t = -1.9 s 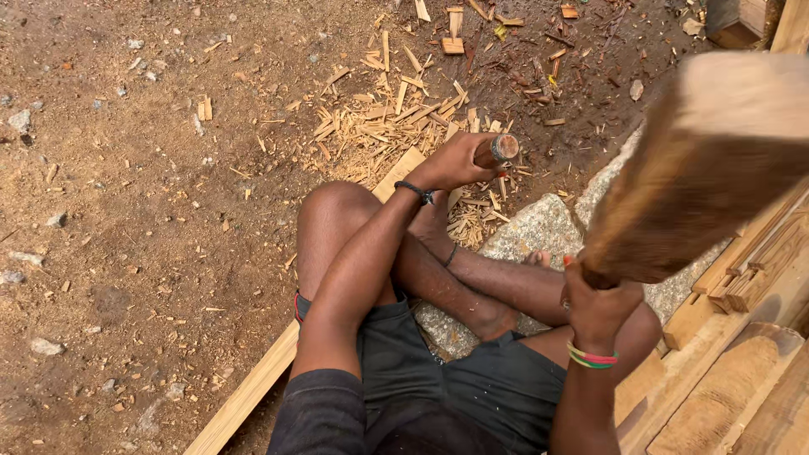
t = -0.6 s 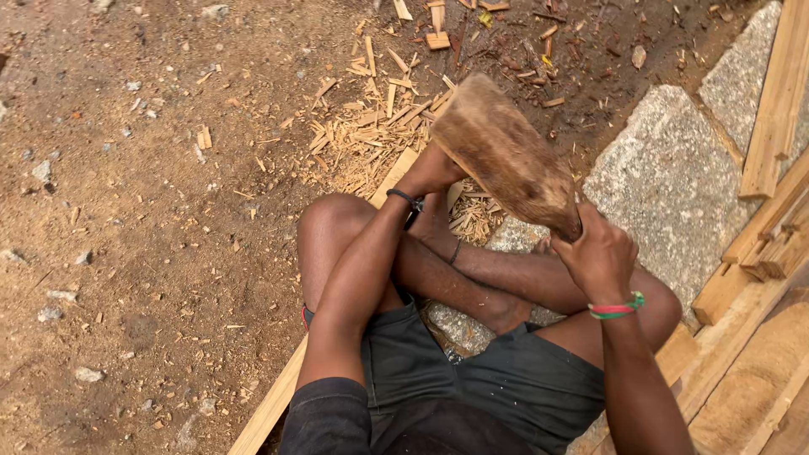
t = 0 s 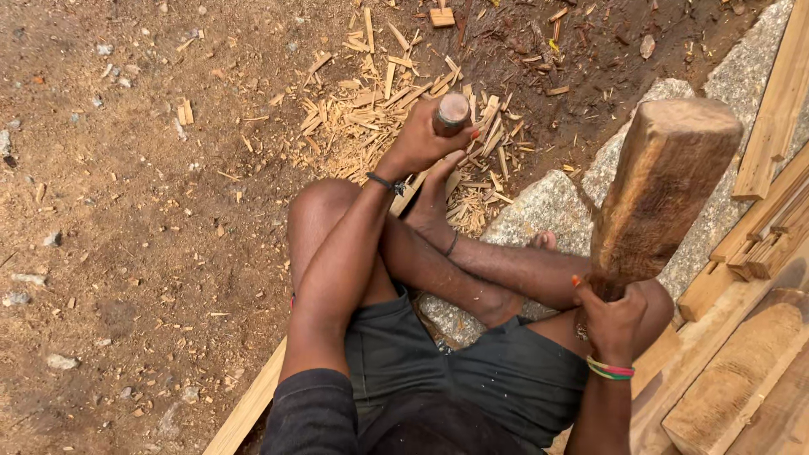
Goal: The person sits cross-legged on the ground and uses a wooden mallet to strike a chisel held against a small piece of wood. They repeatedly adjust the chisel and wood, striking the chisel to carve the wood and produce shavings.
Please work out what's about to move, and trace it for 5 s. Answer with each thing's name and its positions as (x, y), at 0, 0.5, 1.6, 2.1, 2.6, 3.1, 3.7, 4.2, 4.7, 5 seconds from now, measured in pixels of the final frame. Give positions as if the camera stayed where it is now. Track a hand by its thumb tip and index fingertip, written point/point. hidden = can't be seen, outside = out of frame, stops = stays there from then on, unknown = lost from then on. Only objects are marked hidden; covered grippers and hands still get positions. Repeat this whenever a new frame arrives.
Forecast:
wooden mallet: (651, 202) (727, 202) (509, 175) (529, 240) (517, 246) (499, 230) (488, 227) (480, 229) (482, 229) (491, 230)
chisel with dark handle and green band: (449, 116) (442, 106) hidden (480, 104) (425, 100) (462, 123) (409, 120) (406, 117) (427, 131) (405, 118)
left hand: (477, 136)/(467, 126) (473, 132)/(463, 120) (477, 178)/(486, 149) (503, 123)/(490, 104) (455, 95)/(439, 91) (471, 133)/(479, 106) (430, 119)/(414, 92) (427, 105)/(408, 88) (450, 154)/(458, 125) (432, 114)/(424, 108)
right hand: (579, 279)/(590, 281) (597, 259)/(612, 263) (539, 250)/(568, 238) (520, 306)/(538, 300) (497, 306)/(503, 295) (479, 290)/(485, 283) (473, 290)/(478, 282) (467, 290)/(476, 287) (470, 290)/(479, 287) (477, 292)/(486, 287)

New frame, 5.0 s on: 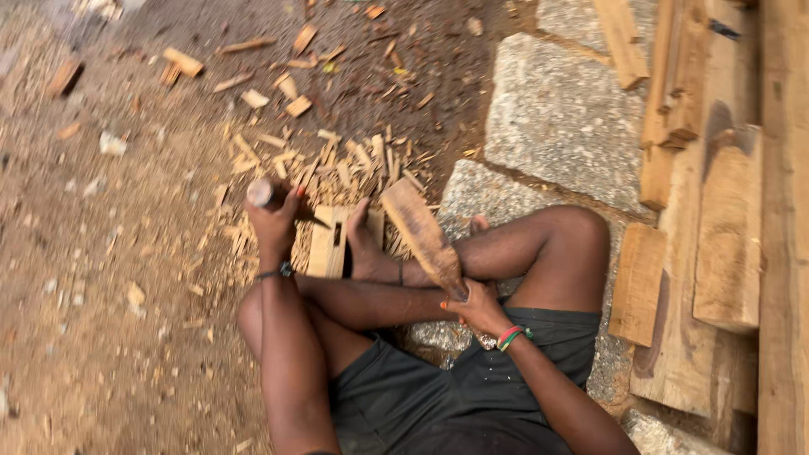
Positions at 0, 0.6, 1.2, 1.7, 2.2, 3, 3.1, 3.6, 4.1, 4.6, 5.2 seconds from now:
wooden mallet: (426, 243) (436, 240) (436, 245) (432, 243) (431, 245) (436, 248) (436, 248) (577, 148) (526, 96) (644, 205) (555, 120)
chisel with dark handle and green band: (278, 202) (340, 187) (394, 209) (352, 184) (350, 191) (387, 199) (381, 197) (367, 193) (361, 186) (339, 190) (336, 196)
left hand: (298, 186)/(290, 185) (369, 189)/(353, 188) (407, 224)/(396, 209) (378, 188)/(367, 186) (377, 197)/(367, 191) (401, 212)/(392, 194) (398, 206)/(389, 192) (388, 201)/(374, 187) (382, 198)/(370, 188) (367, 202)/(354, 191) (359, 208)/(348, 201)
right hand: (442, 304)/(452, 294) (446, 302)/(453, 293) (444, 301)/(451, 294) (445, 302)/(452, 292) (446, 305)/(454, 296) (444, 302)/(452, 293) (445, 303)/(454, 294) (517, 234)/(521, 226) (496, 201)/(512, 174) (583, 207)/(596, 208) (462, 216)/(477, 195)

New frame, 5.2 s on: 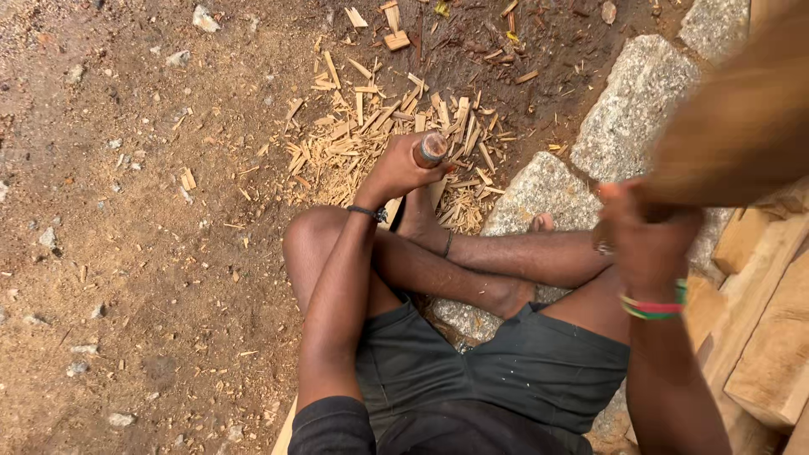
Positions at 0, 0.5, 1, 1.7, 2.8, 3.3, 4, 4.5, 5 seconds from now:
wooden mallet: (733, 133) (758, 161) (740, 186) (756, 233) (523, 132) (516, 135) (514, 147) (489, 188) (498, 168)
chisel with dark handle and green band: (429, 152) (422, 152) (431, 159) (357, 140) (376, 156) (398, 138) (421, 166) (411, 190) (403, 210)
left hand: (450, 172)/(439, 160) (455, 168)/(439, 163) (464, 173)/(449, 164) (385, 142)/(373, 142) (415, 148)/(398, 143) (431, 171)/(412, 161) (446, 195)/(436, 182) (437, 210)/(427, 160) (417, 227)/(413, 213)
right hand: (563, 211)/(590, 195) (629, 216)/(662, 215) (710, 182)/(729, 160) (650, 260)/(674, 255) (501, 243)/(505, 236) (498, 246)/(501, 238) (562, 224)/(593, 192) (550, 238)/(572, 214) (547, 226)/(563, 192)

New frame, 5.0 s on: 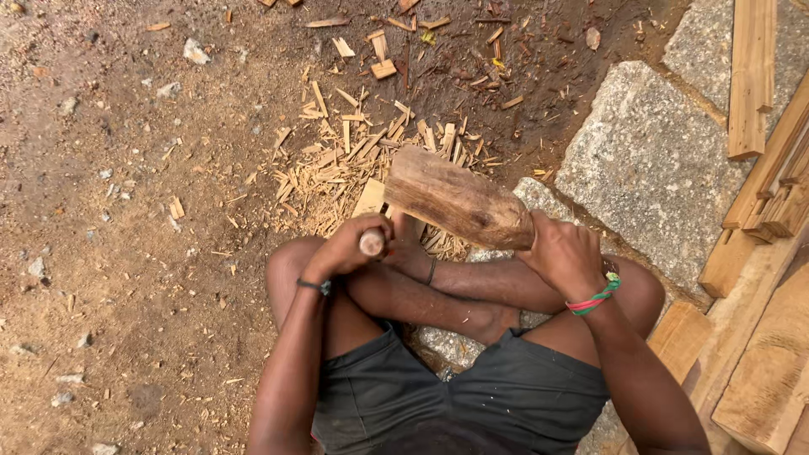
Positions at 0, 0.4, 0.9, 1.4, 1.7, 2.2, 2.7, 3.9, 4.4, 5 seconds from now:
wooden mallet: (465, 205) (470, 209) (502, 186) (537, 204) (537, 204) (537, 204) (537, 204) (506, 189) (499, 188) (522, 185)
chisel with dark handle and green band: (373, 240) (383, 214) (365, 209) (284, 182) (279, 191) (270, 209) (259, 227) stops
chisel with pale wooden handle: hidden hidden hidden hidden hidden hidden (722, 260) (431, 212) (425, 207) (433, 199)
left hand: (393, 251)/(390, 237) (409, 219)/(395, 212) (390, 203)/(380, 203) (298, 191)/(273, 187) (317, 212)/(290, 211) (287, 188)/(256, 171) (432, 201)/(432, 162) (433, 233)/(431, 222) (427, 228)/(423, 214) (442, 223)/(442, 211)
right hand: (520, 254)/(535, 222) (505, 255)/(523, 235) (518, 227)/(535, 216) (706, 272)/(706, 274) (542, 313)/(540, 316) (552, 312)/(558, 318) (705, 264)/(706, 274) (521, 202)/(545, 191) (518, 236)/(540, 215) (526, 251)/(549, 218)

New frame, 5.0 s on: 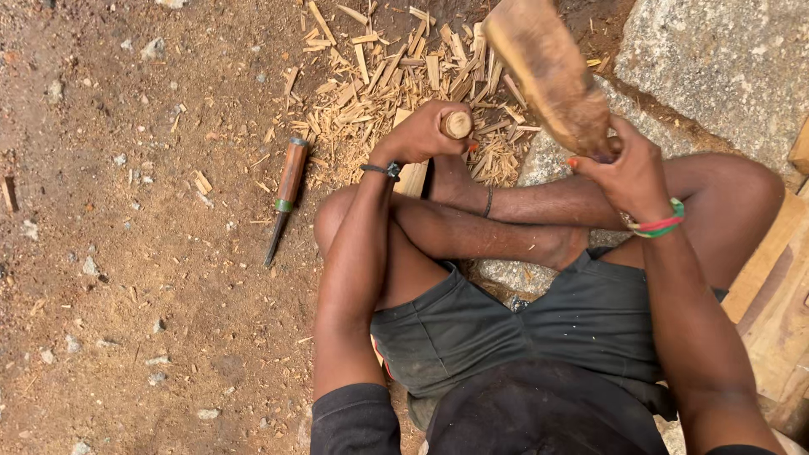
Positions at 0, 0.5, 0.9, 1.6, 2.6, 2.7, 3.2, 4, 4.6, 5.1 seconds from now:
wooden mallet: (556, 82) (728, 118) (767, 180) (721, 143) (516, 120) (513, 105) (538, 92) (501, 100) (479, 108) (485, 129)
chisel with pale wooden handle: (454, 125) (461, 113) (462, 120) (467, 134) (466, 126) (466, 125) (468, 109) (424, 147) (413, 156) (433, 140)
left hand: (469, 150)/(466, 136) (485, 130)/(473, 117) (483, 141)/(477, 110) (484, 156)/(480, 127) (486, 140)/(486, 101) (484, 143)/(485, 108) (473, 136)/(472, 110) (444, 164)/(445, 141) (431, 174)/(436, 151) (441, 158)/(442, 136)
right hand: (571, 160)/(594, 115) (668, 159)/(735, 137) (698, 170)/(769, 168) (611, 195)/(710, 176) (546, 185)/(596, 125) (536, 182)/(579, 118) (550, 162)/(610, 104) (538, 188)/(589, 113) (521, 182)/(580, 114) (524, 205)/(554, 139)

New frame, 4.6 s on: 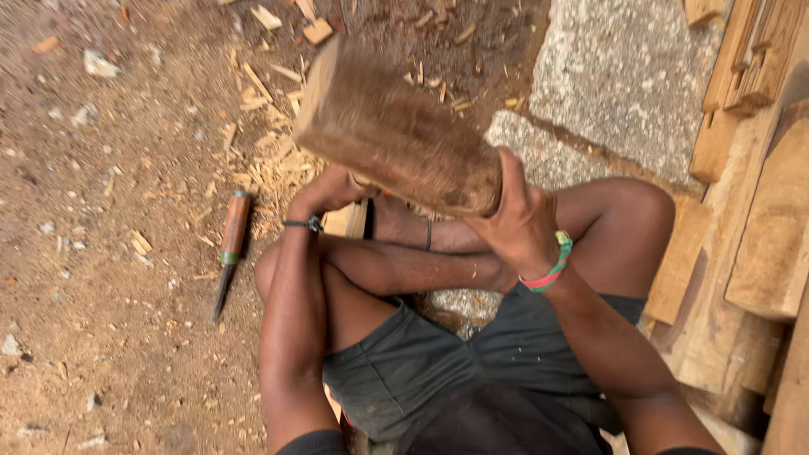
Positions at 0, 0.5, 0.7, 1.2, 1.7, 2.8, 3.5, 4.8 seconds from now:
wooden mallet: (404, 142) (414, 159) (475, 129) (471, 135) (425, 141) (425, 147) (425, 182) (393, 181)
chisel with pale wooden handle: (360, 181) (377, 165) (385, 158) (299, 156) (352, 153) (384, 151) hidden hidden
left hand: (379, 197)/(383, 174) (389, 181)/(388, 160) (411, 176)/(399, 167) (333, 151)/(322, 155) (383, 161)/(370, 158) (403, 163)/(395, 135) (404, 179)/(396, 146) (383, 200)/(381, 177)
right hand: (456, 206)/(501, 143) (462, 227)/(482, 166) (484, 211)/(513, 163) (472, 188)/(484, 163) (434, 174)/(466, 139) (426, 190)/(430, 191) (471, 231)/(495, 181) (454, 228)/(469, 188)

